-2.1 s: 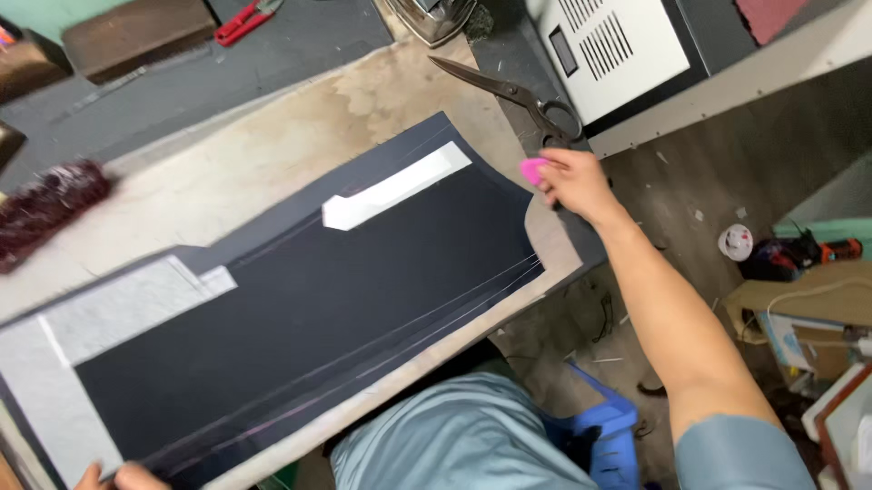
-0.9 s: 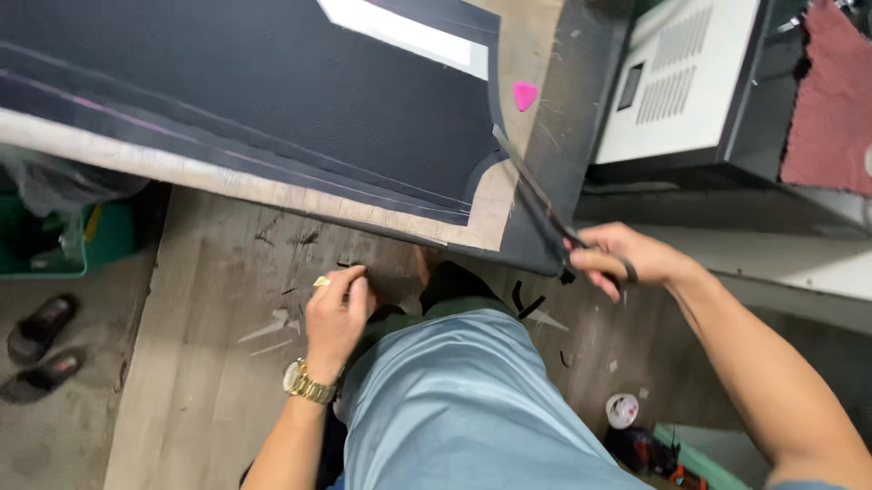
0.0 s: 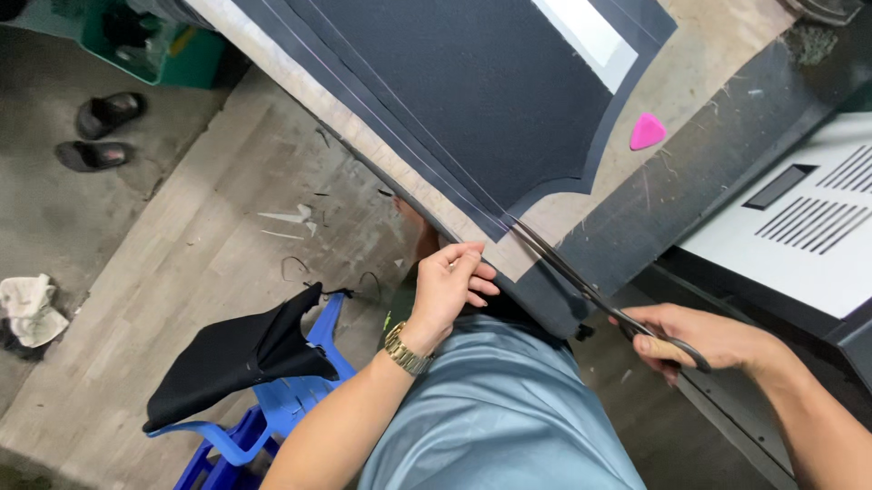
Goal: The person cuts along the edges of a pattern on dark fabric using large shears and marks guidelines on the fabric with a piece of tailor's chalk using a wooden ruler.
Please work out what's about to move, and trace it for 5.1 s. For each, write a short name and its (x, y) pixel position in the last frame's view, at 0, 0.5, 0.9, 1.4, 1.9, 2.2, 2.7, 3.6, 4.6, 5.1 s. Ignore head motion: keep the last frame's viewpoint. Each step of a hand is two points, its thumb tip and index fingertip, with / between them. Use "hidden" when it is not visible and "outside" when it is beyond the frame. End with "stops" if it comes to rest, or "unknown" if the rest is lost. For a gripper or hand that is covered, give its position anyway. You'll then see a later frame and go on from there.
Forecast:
large black tailor's shears: (595, 294) (585, 278) (570, 269) (561, 268) (559, 266) (560, 266) (547, 257) (545, 256) (533, 250) (529, 243)
left hand: (477, 253)/(486, 253) (494, 235)/(501, 243) (494, 232)/(500, 241) (494, 232)/(499, 242) (493, 231)/(499, 242) (493, 234)/(498, 243) (494, 233)/(500, 243) (494, 234)/(498, 242) (493, 236)/(495, 244) (436, 211)/(440, 213)
right hand: (632, 347)/(599, 330) (616, 327)/(585, 311) (592, 321)/(600, 319) (581, 321)/(578, 311) (578, 319)/(580, 314) (578, 320)/(588, 320) (568, 312)/(577, 313) (565, 313)/(581, 312) (548, 306)/(565, 305) (554, 298)/(575, 304)

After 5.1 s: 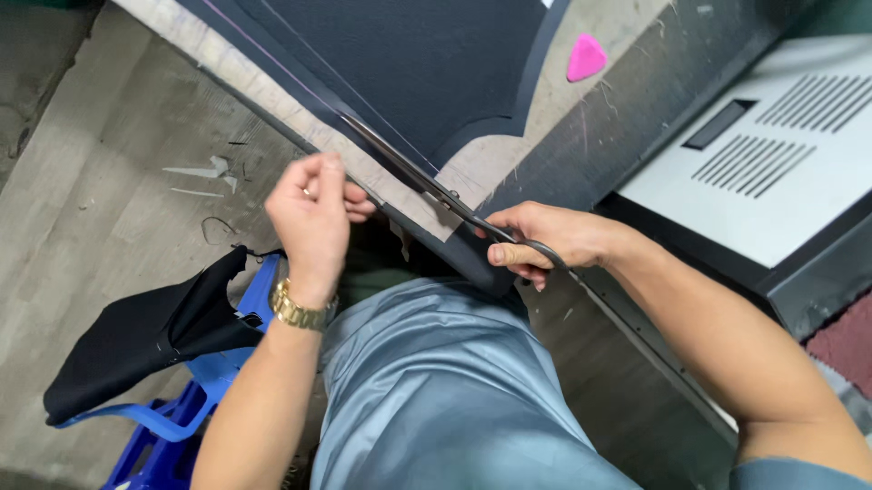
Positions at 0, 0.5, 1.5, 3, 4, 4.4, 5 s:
large black tailor's shears: (448, 199) (427, 186) (410, 173) (351, 126) (326, 105) (302, 81) (283, 72)
long narrow strip of dark fabric: hidden hidden hidden (317, 113) (293, 106) (258, 69) (243, 50)
left hand: (337, 162)/(345, 164) (332, 119)/(342, 128) (333, 120)/(342, 129) (328, 122)/(337, 131) (317, 125)/(325, 135) outside (192, 2)/(208, 20)
right hand: (479, 262)/(504, 266) (458, 244)/(466, 247) (434, 237)/(442, 229) (380, 183)/(400, 197) (352, 162)/(377, 180) (335, 149)/(364, 160) (309, 138)/(344, 156)

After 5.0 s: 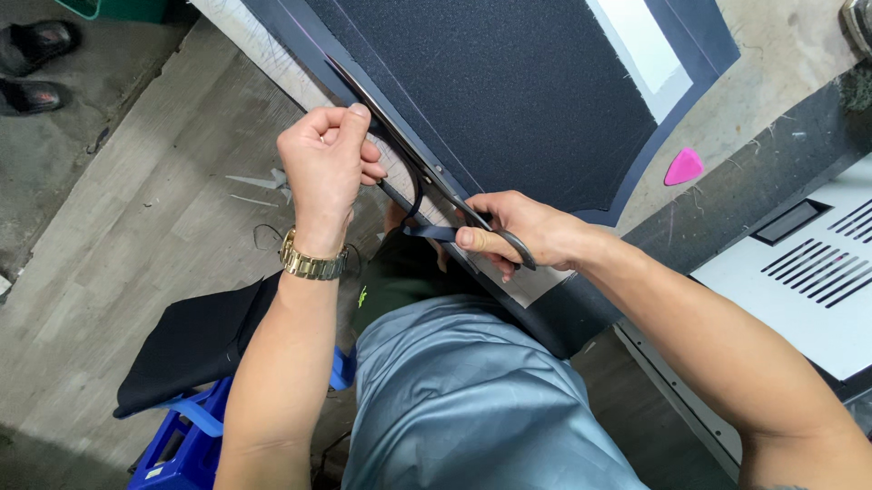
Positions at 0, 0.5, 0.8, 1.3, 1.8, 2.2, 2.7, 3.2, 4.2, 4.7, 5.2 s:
large black tailor's shears: (431, 174) (426, 170) (409, 152) (402, 143) (380, 122) (377, 115) (359, 87) (359, 86) (322, 43) (310, 38) (287, 14)
long narrow strip of dark fabric: (395, 150) (395, 148) (393, 147) (388, 141) (370, 131) (369, 131) (343, 105) (340, 105) outside stops
left hand: (360, 109)/(367, 121) (360, 110)/(367, 121) (361, 109)/(367, 121) (356, 109)/(363, 118) (353, 110)/(362, 120) (355, 109)/(363, 120) (350, 110)/(357, 120) (351, 115)/(357, 124) outside outside outside
right hand: (451, 237)/(468, 245) (450, 231)/(463, 243) (432, 212)/(444, 224) (421, 204)/(438, 218) (400, 183)/(415, 197) (398, 177)/(411, 190) (373, 149)/(392, 169) (367, 152)/(389, 171) (346, 104)/(375, 135) (327, 102)/(346, 124) (304, 81)/(330, 112)

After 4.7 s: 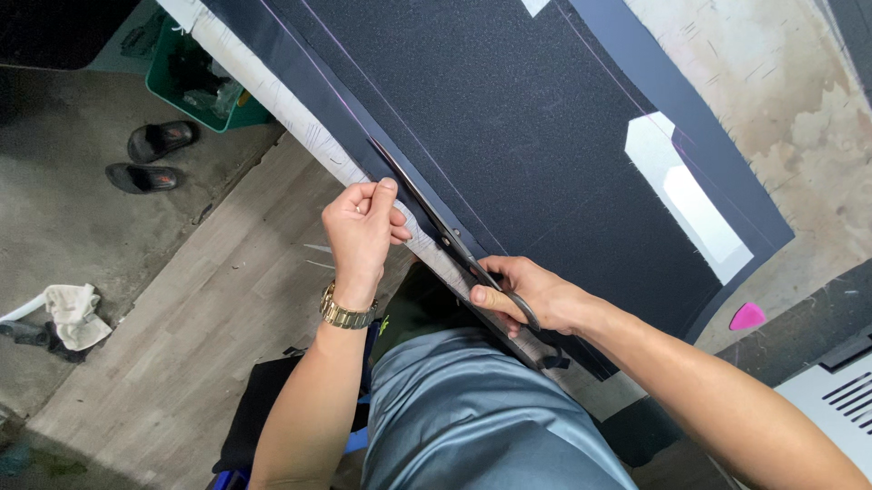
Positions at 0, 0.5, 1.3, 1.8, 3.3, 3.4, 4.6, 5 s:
large black tailor's shears: (451, 238) (441, 230) (414, 195) (409, 190) (372, 138) (372, 134) (333, 84) (312, 59)
long narrow strip of dark fabric: (406, 201) (401, 200) (396, 198) (398, 205) (361, 167) (361, 166) (333, 116) (321, 103)
left hand: (388, 184)/(394, 193) (387, 183)/(392, 192) (387, 181)/(392, 190) (383, 183)/(389, 193) (344, 127)/(294, 82) (345, 127)/(294, 83) (295, 82)/(240, 35) (296, 83)/(243, 38)
right hand: (468, 294)/(471, 294) (457, 286)/(463, 291) (429, 249)/(439, 259) (420, 248)/(434, 258) (382, 198)/(399, 209) (380, 195)/(397, 206) (339, 139)/(366, 159) (315, 115)/(347, 141)

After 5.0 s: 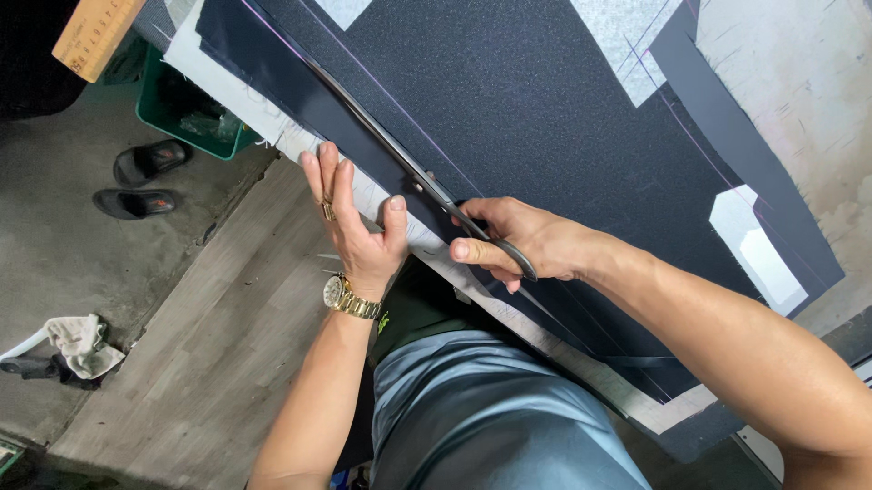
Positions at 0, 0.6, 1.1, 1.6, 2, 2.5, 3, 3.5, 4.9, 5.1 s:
large black tailor's shears: (424, 181) (397, 153) (382, 140) (355, 113) (441, 90) (138, 194) (364, 142) (217, 202) (181, 71) (183, 70)
long narrow strip of dark fabric: (429, 218) (402, 194) (393, 184) (381, 174) (358, 213) (323, 243) (134, 169) hidden hidden hidden
left hand: (398, 196)/(347, 162) (332, 131)/(260, 82) (330, 128)/(257, 79) (336, 132)/(262, 82) (250, 152)/(255, 151) (104, 180)/(168, 166) (112, 161)/(112, 151) outside outside outside
right hand: (446, 253)/(456, 252) (420, 226)/(436, 230) (405, 215)/(425, 220) (374, 187)/(399, 198) (396, 217)/(433, 160) (162, 372)/(178, 302) (306, 239)/(335, 215) (178, 260)/(184, 297) (91, 102)/(98, 117) (88, 101)/(101, 117)

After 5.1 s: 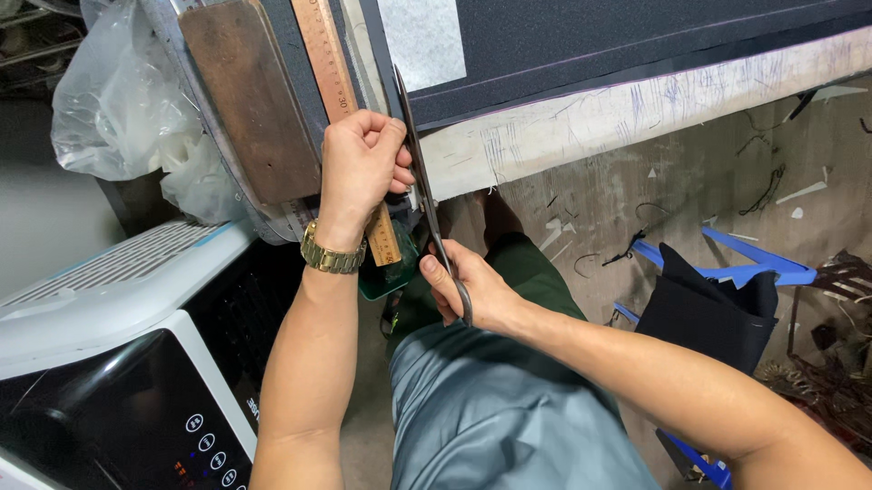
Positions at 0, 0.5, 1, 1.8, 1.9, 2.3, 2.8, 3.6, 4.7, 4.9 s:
large black tailor's shears: (428, 201) (427, 202) (426, 173) (417, 150) (417, 151) (420, 152) (408, 101) (404, 86) (393, 26) (393, 19)
left hand: (398, 125)/(406, 136) (398, 124)/(406, 136) (379, 90)/(388, 98) (383, 61)/(393, 76) (383, 59)/(393, 75) (376, 51)/(389, 67) outside/(371, 0) outside outside outside
right hand: (424, 259)/(423, 269) (426, 258)/(426, 271) (426, 224)/(423, 245) (417, 198)/(415, 229) (417, 198)/(413, 227) (420, 200)/(418, 221) (411, 153)/(412, 181) (403, 130)/(415, 162) (397, 70)/(414, 116) (396, 66)/(404, 108)

